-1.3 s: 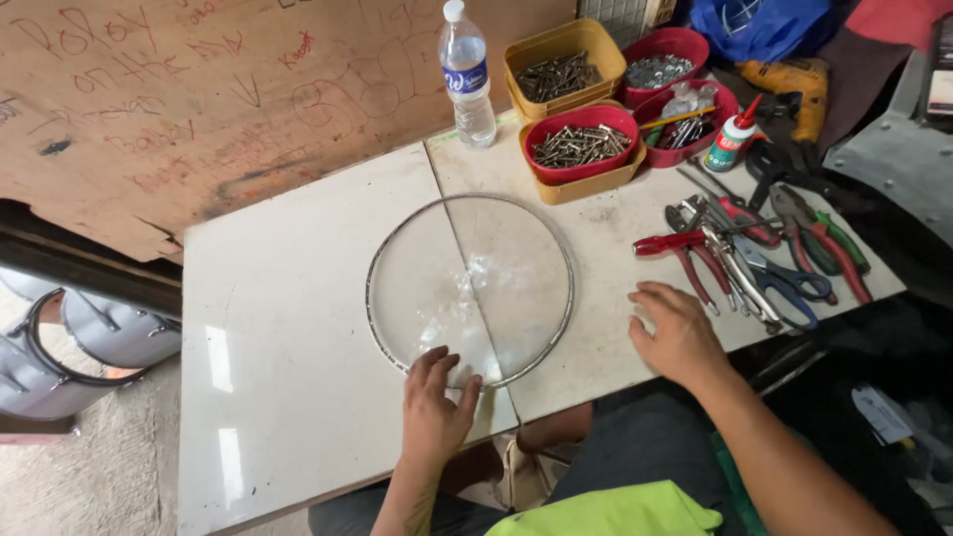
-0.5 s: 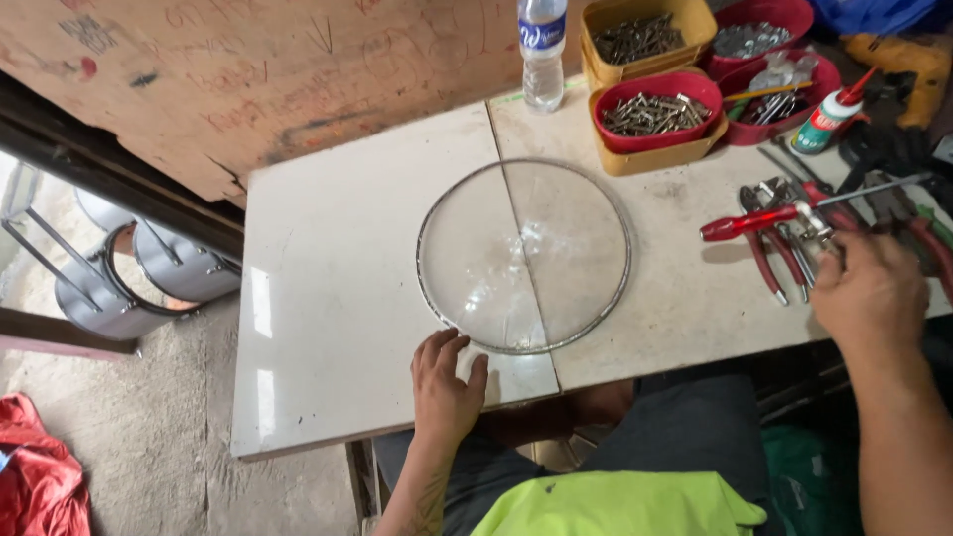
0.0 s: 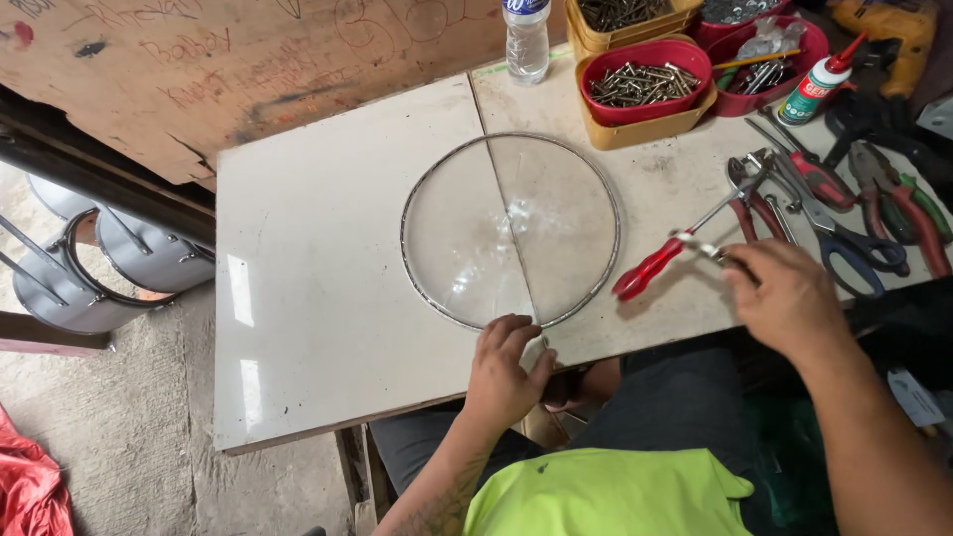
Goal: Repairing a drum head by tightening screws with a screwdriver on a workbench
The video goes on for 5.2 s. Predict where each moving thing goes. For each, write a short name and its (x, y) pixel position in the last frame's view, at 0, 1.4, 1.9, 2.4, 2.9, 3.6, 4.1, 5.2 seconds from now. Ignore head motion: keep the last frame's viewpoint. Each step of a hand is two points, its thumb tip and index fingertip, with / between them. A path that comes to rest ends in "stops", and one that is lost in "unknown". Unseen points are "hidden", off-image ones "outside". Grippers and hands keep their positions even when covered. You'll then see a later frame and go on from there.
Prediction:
clear drum head with metal rim: (511, 232) (509, 215) (516, 232) (526, 244) (525, 249) (523, 296) (529, 290) (534, 291)
red-handled screwdriver clamped in locking pliers: (689, 243) (307, 400) (329, 380) (353, 377) (357, 377) (359, 350) (489, 242) (484, 221)
left hand: (551, 351)/(540, 332) (251, 406)/(305, 390) (276, 424)/(345, 368) (330, 356)/(370, 356) (326, 363)/(358, 362) (335, 317)/(362, 334) (498, 238)/(493, 229) (503, 228)/(494, 221)
right hand: (732, 277)/(733, 255) (546, 282)/(544, 271) (553, 304)/(548, 289) (535, 352)/(534, 321) (527, 354)/(524, 350) (561, 301)/(559, 257) (537, 290)/(535, 239) (515, 240)/(520, 208)

